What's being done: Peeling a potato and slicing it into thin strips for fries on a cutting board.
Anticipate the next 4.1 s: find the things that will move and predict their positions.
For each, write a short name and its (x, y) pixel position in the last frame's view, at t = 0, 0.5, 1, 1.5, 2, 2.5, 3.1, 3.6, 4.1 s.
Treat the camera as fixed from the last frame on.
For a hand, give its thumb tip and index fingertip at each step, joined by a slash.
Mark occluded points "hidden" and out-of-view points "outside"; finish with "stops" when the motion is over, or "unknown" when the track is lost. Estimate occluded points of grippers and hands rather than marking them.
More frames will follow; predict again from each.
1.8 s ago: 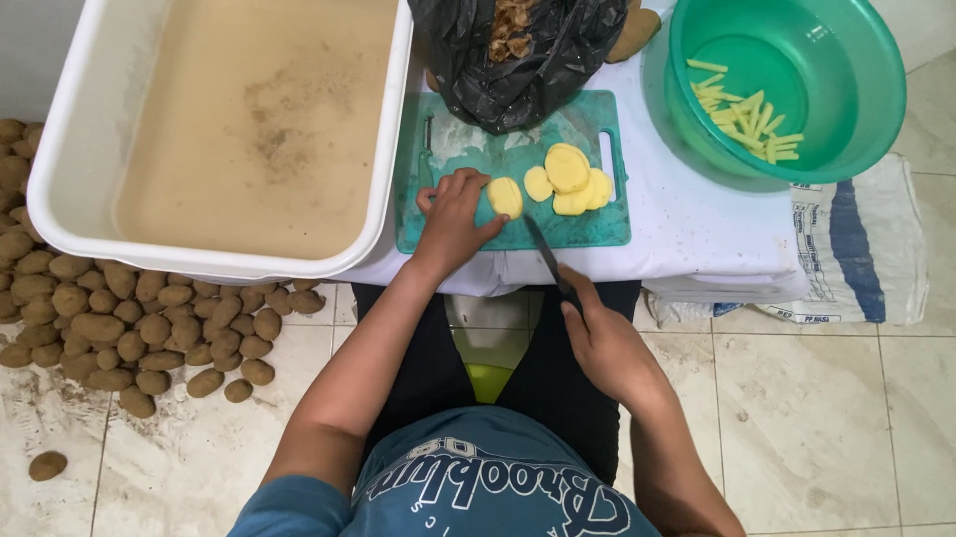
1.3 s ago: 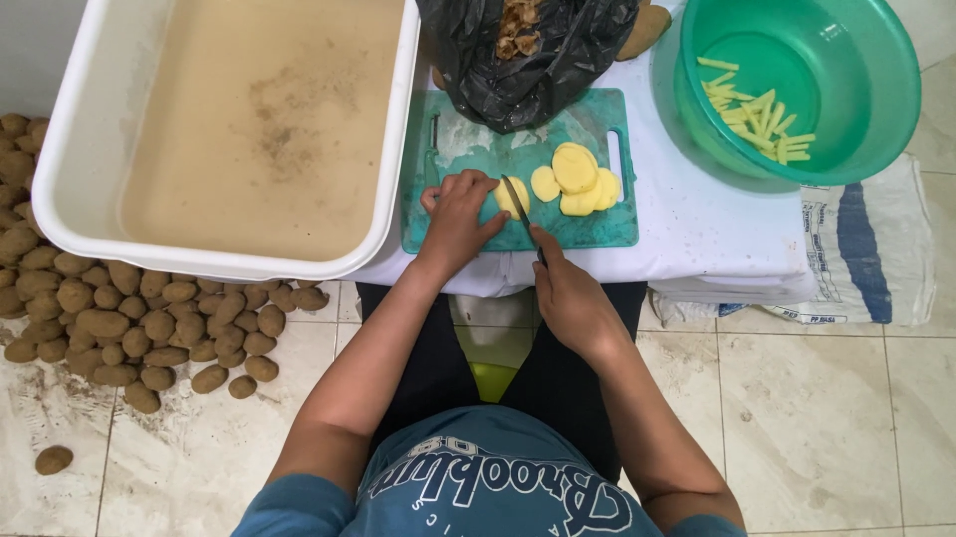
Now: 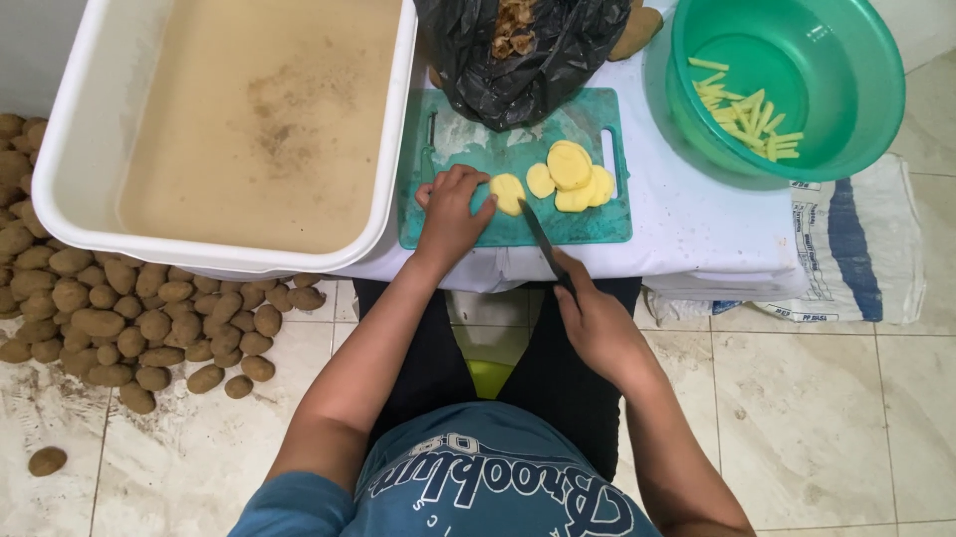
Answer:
black-handled kitchen knife: (547, 249) (516, 215) (514, 213) (514, 218) (530, 252) (588, 268) (545, 257) (552, 254) (577, 252)
oval potato slice cut into strips: (506, 194) (507, 192) (507, 192) (508, 193) (509, 194) (508, 193) (508, 194) (511, 184) (459, 183)
left hand: (494, 201)/(488, 183) (491, 196)/(487, 186) (488, 194)/(487, 184) (501, 210)/(495, 200) (499, 208)/(494, 199) (490, 206)/(491, 192) (504, 212)/(497, 184) (505, 173)/(494, 155) (456, 155)/(474, 150)
right hand: (559, 291)/(559, 258) (529, 254)/(523, 217) (528, 255)/(519, 219) (526, 257)/(517, 224) (547, 298)/(538, 262) (602, 286)/(593, 258) (548, 267)/(539, 238) (559, 272)/(550, 235) (566, 261)/(567, 213)

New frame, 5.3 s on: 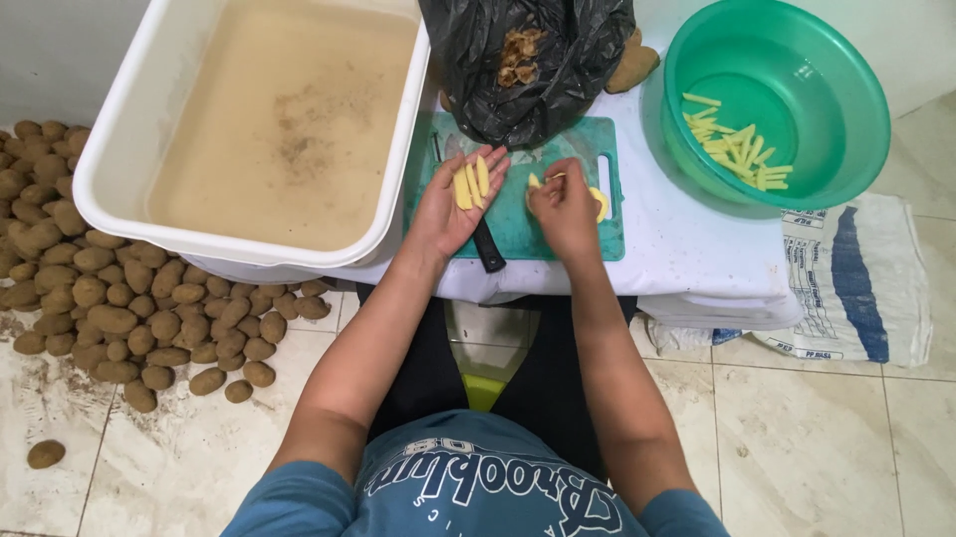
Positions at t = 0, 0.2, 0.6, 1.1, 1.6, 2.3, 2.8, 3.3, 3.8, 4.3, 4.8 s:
oval potato slice cut into strips: (471, 185) (490, 193) (496, 200) (501, 167) (496, 178) (507, 187) (517, 185) (526, 192) (527, 186) (686, 128) hidden
left hand: (464, 153)/(491, 146) (482, 174)/(509, 156) (498, 191)/(513, 157) (502, 158)/(511, 119) (495, 168)/(510, 132) (511, 165)/(520, 137) (501, 152)/(518, 137) (500, 149)/(519, 133) (510, 153)/(519, 129) (504, 154)/(513, 129) (498, 156)/(524, 143)
right hand: (535, 193)/(548, 178) (517, 181)/(536, 166) (499, 197)/(512, 180) (507, 166)/(506, 157) (513, 173)/(525, 174) (515, 181)/(513, 178) (521, 180)/(518, 185) (529, 185)/(518, 180) (509, 184)/(507, 176) (678, 122)/(681, 108) (717, 147)/(730, 141)

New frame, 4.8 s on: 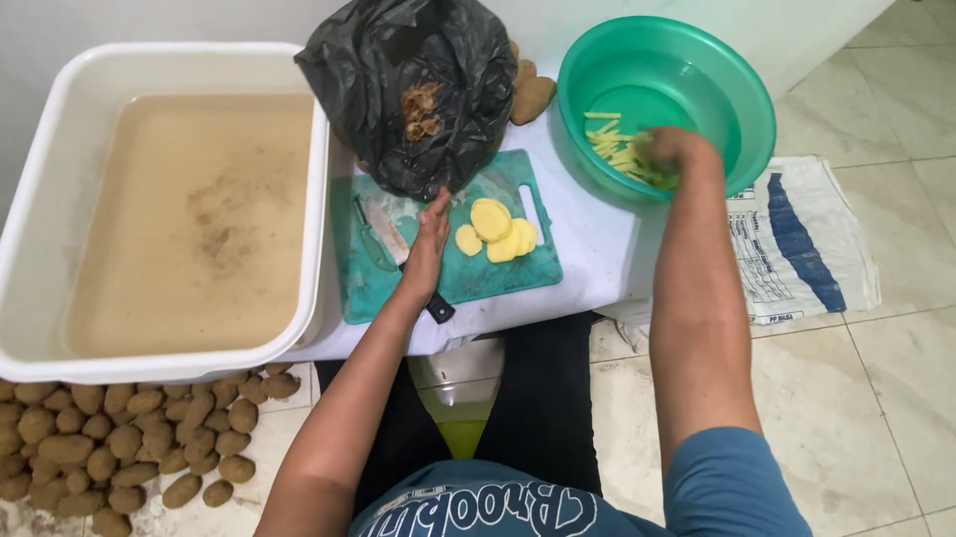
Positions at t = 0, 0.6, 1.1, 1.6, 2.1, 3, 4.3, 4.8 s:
small round potato slice: (469, 240) (469, 240) (469, 240) (469, 240) (469, 240) (469, 240) hidden (423, 248)
bunch of thin potato strips: (624, 151) (629, 143) (610, 140) (643, 96) (654, 93) (620, 133) stops
left hand: (420, 212)/(446, 191) (420, 211)/(452, 194) (421, 211)/(454, 196) (425, 215)/(454, 194) (423, 214)/(453, 193) (422, 214)/(452, 194) (367, 258)/(372, 248) (364, 270)/(364, 258)
right hand: (632, 154)/(644, 145) (618, 127)/(654, 113) (585, 162)/(583, 131) (638, 92)/(633, 80) (656, 78)/(656, 61) (636, 94)/(632, 88) (459, 241)/(452, 227) (397, 300)/(409, 270)

